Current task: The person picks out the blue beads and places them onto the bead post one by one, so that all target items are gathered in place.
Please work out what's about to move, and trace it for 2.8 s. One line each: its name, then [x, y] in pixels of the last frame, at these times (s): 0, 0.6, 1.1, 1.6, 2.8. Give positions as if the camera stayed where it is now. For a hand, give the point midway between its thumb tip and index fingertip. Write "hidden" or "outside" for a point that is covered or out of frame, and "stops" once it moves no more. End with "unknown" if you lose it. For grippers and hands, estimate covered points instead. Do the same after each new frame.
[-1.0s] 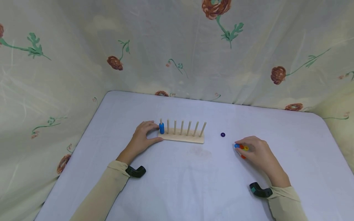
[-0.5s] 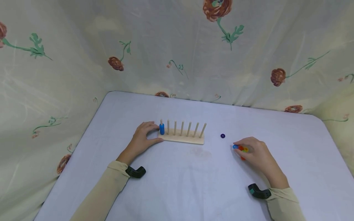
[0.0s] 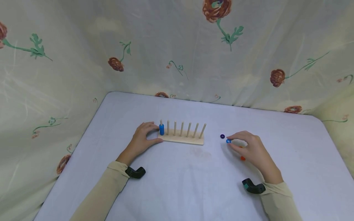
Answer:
blue ring bead: [228, 141] [215, 127] [192, 121] [168, 121] hidden
right hand: [229, 140] [216, 127] [193, 121] [171, 121] [165, 119]

